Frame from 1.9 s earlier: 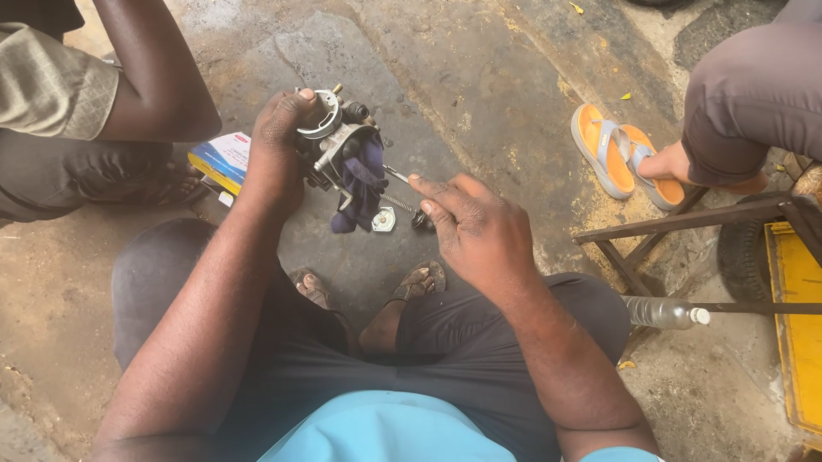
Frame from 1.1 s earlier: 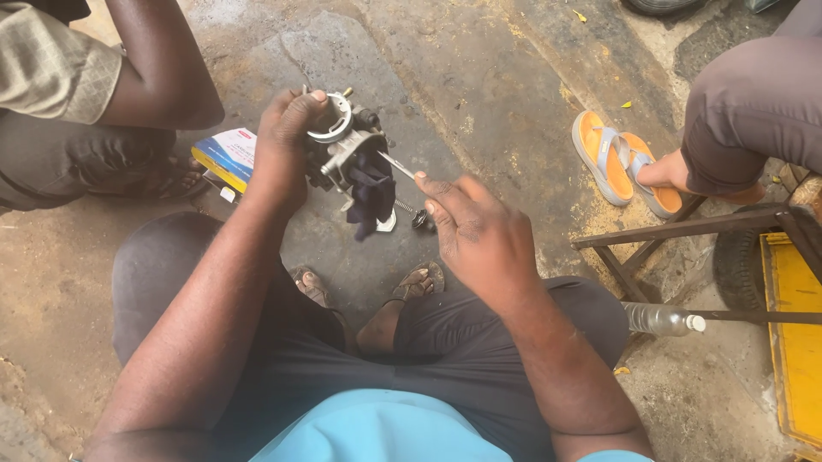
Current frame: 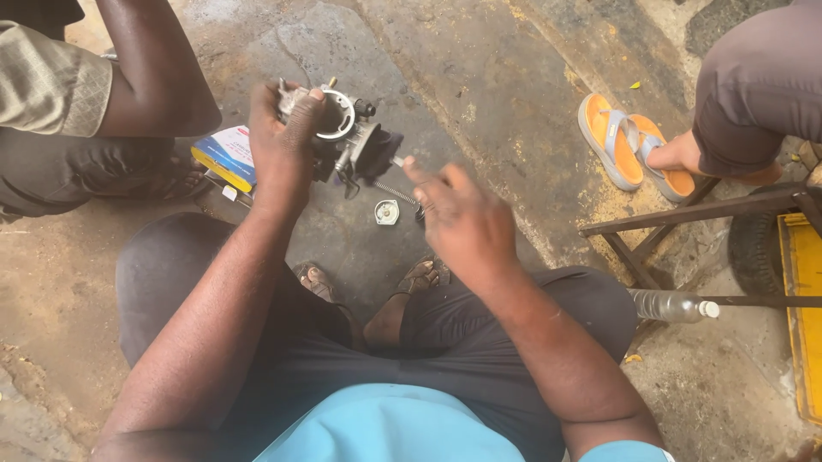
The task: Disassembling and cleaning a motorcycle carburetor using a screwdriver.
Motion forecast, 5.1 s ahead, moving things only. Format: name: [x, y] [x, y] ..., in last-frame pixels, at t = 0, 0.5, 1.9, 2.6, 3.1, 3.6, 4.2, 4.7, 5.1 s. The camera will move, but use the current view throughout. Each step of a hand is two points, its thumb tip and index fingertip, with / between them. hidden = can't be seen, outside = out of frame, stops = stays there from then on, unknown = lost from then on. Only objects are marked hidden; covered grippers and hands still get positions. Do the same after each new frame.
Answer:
metal carburetor body: [337, 131] [347, 124] [298, 132] [304, 136] [306, 138] [308, 144] [301, 141] [310, 134] [325, 142]
dark blue cloth rag: [378, 154] [385, 186] [378, 164] [388, 178] [371, 183] [367, 194] [365, 201] [379, 167] [364, 197]
green-handled screwdriver: [406, 167] hidden [376, 190] hidden hidden [394, 208] [387, 192] [389, 193] [402, 182]
left hand: [308, 95]/[300, 93] [327, 99]/[294, 83] [278, 108]/[265, 91] [279, 107]/[284, 103] [286, 106]/[274, 92] [291, 116]/[279, 93] [281, 111]/[270, 91] [290, 103]/[284, 91] [299, 107]/[296, 102]
right hand: [416, 194]/[404, 163] [416, 201]/[401, 172] [390, 207]/[377, 188] [419, 196]/[398, 161] [415, 197]/[393, 169] [402, 212]/[380, 193] [390, 211]/[374, 186] [400, 210]/[388, 188] [411, 208]/[400, 179]

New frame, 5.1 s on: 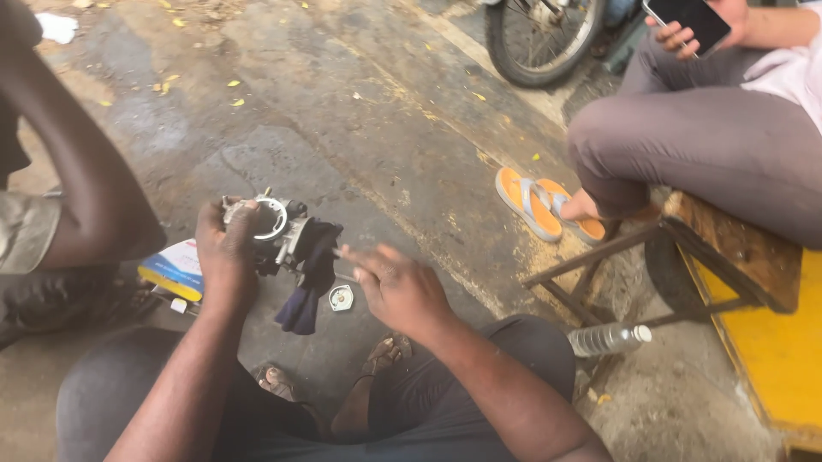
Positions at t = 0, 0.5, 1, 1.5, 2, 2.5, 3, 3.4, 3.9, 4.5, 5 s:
metal carburetor body: [274, 231] [281, 231] [277, 233] [280, 228] [280, 229] [281, 237] [294, 238] [296, 234] [287, 230] [291, 230] [277, 236]
dark blue cloth rag: [312, 272] [317, 256] [315, 265] [317, 254] [330, 257] [322, 258] [323, 265] [334, 255] [324, 256] [327, 255] [312, 263]
green-handled screwdriver: [344, 254] [349, 245] [351, 257] [354, 270] [357, 239] [353, 243] [362, 266] [359, 252] [363, 251] [368, 250] [344, 272]
left hand: [248, 205]/[245, 202] [254, 206]/[243, 199] [262, 206]/[244, 193] [261, 205]/[246, 192] [254, 202]/[245, 195] [259, 208]/[258, 208] [274, 208]/[259, 205] [273, 208]/[260, 207] [267, 208]/[254, 210] [280, 211]/[257, 202] [260, 212]/[239, 207]
right hand: [355, 275]/[342, 252] [362, 265]/[350, 243] [360, 269]/[344, 249] [357, 274]/[342, 258] [363, 260]/[353, 239] [366, 265]/[351, 243] [368, 275]/[352, 259] [369, 269]/[358, 253] [367, 255]/[351, 237] [369, 264]/[354, 246] [357, 278]/[344, 265]

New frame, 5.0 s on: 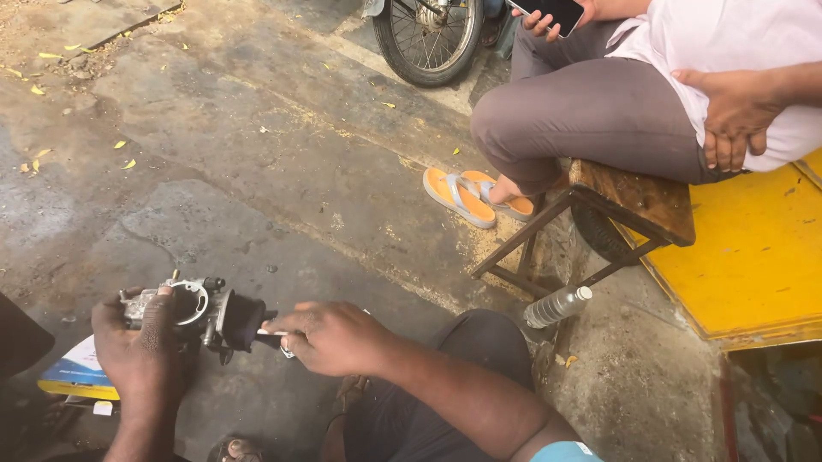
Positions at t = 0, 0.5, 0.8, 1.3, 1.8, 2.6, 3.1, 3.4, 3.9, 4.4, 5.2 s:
metal carburetor body: [193, 312] [185, 311] [181, 306] [202, 306] [230, 314] [264, 314] [283, 325] [269, 320] [190, 311] [183, 308] [191, 300]
dark blue cloth rag: [247, 323] [250, 321] [236, 307] [265, 299] [296, 288] [345, 235] [260, 272] [268, 369] [268, 369] [252, 368] [159, 389]
green-handled screwdriver: [274, 334] [282, 326] [287, 321] [296, 312] [323, 322] [359, 327] [309, 272] [347, 263] [305, 331] [300, 343] [322, 262]
left hand: [165, 293]/[140, 292] [159, 285]/[153, 289] [150, 289]/[146, 292] [141, 290]/[180, 277] [176, 287]/[228, 274] [210, 294]/[253, 284] [227, 293]/[268, 285] [218, 293]/[257, 288] [123, 296]/[175, 276] [116, 294]/[166, 274] [118, 295]/[170, 272]
right hand: [288, 336]/[272, 325] [293, 321]/[269, 301] [292, 325]/[269, 307] [296, 321]/[280, 300] [295, 310]/[283, 301] [343, 267]/[327, 260] [299, 306]/[291, 287] [324, 278]/[319, 256] [298, 349]/[305, 348] [279, 357]/[286, 350] [316, 288]/[304, 280]

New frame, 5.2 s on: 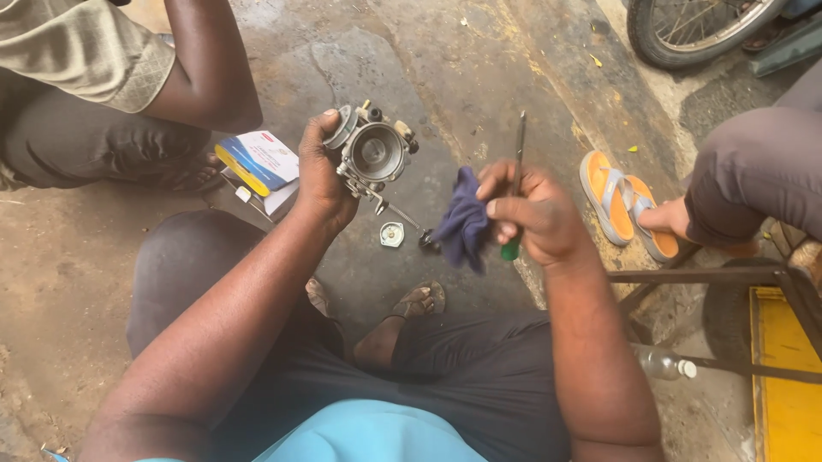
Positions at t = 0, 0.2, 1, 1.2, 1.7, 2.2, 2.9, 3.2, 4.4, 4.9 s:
metal carburetor body: [372, 153] [389, 164] [379, 169] [377, 162] [380, 160] [372, 168] [379, 169] [369, 153] [366, 148] [373, 156]
dark blue cloth rag: [462, 222] [471, 220] [449, 143] [451, 142] [421, 181] [474, 180] [516, 193] [536, 176] [498, 178] [490, 199]
green-handled screwdriver: [516, 187] [517, 170] [431, 208] [424, 207] [416, 212] [413, 211] [414, 218] [431, 213] [399, 210] [388, 216]
left hand: [329, 113]/[368, 117] [351, 122]/[384, 128] [358, 128]/[369, 131] [361, 128]/[366, 127] [360, 133]/[358, 122] [359, 137]/[359, 124] [377, 137]/[367, 119] [371, 136]/[366, 124] [363, 140]/[356, 118] [370, 154]/[353, 102]
right hand: [494, 208]/[488, 194] [470, 195]/[472, 179] [435, 212]/[439, 212] [426, 213]/[428, 209] [419, 216]/[421, 231] [419, 216]/[418, 226] [421, 224]/[413, 234] [434, 218]/[434, 219] [404, 213]/[401, 218] [396, 222]/[383, 235]

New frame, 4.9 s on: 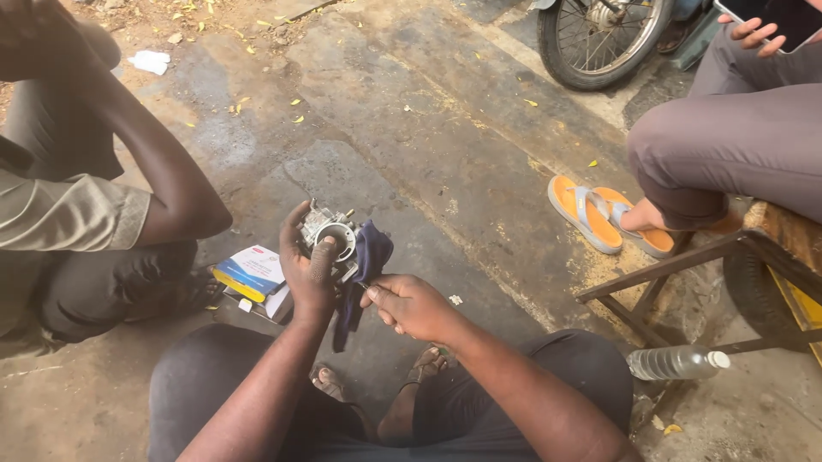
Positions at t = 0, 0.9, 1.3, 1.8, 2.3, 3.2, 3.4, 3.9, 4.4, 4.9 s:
metal carburetor body: [334, 244] [324, 240] [334, 242] [338, 239] [319, 235] [323, 238] [327, 236] [338, 238] stops
dark blue cloth rag: [366, 267] [355, 267] [371, 272] [370, 286] [351, 272] [345, 289] [358, 287] [371, 301] [366, 298] [372, 270]
green-handled screwdriver: [365, 290] [382, 305] [390, 312] [400, 299] [409, 288] hidden hidden [410, 339] [417, 344] [407, 275]
left hand: [329, 244]/[308, 206] [320, 240]/[304, 211] [326, 240]/[309, 205] [328, 236]/[313, 202] [314, 228]/[297, 203] [312, 238]/[303, 207] [317, 232]/[306, 201] [324, 237]/[306, 205] [331, 236]/[310, 206] [305, 223]/[317, 215]
right hand: [371, 293]/[365, 308] [365, 291]/[358, 296] [366, 296]/[360, 311] [374, 303]/[385, 298] [364, 291]/[371, 295] [364, 304]/[364, 298] [363, 307]/[361, 297] [385, 305]/[374, 306] [383, 301]/[375, 304] [399, 279]/[401, 274]

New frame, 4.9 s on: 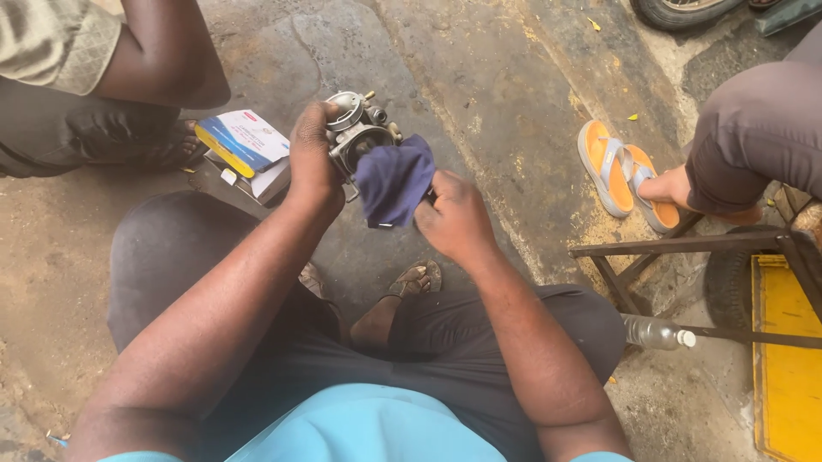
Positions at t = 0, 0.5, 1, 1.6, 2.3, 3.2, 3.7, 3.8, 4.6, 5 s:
metal carburetor body: [357, 132] [351, 136] [341, 151] [337, 151] [343, 152] [354, 142] [374, 144] [383, 143] [411, 135] [407, 131]
dark blue cloth rag: [392, 181] [408, 176] [392, 179] [387, 183] [391, 183] [363, 189] [374, 187] [382, 185] [405, 175] [405, 169]
left hand: [325, 106]/[338, 100] [322, 103]/[355, 103] [330, 119]/[359, 120] [325, 129]/[349, 126] [334, 129]/[360, 132] [340, 131]/[364, 138] [360, 127]/[385, 137] [367, 132]/[395, 142] [393, 171]/[399, 132] [401, 161]/[405, 133]
right hand: [421, 198]/[423, 192] [422, 199]/[432, 148] [409, 190]/[403, 172] [400, 198]/[400, 179] [405, 199]/[403, 171] [377, 220]/[381, 195] [394, 222]/[398, 193] [398, 218]/[403, 188] [408, 208]/[421, 182] [413, 214]/[420, 192]

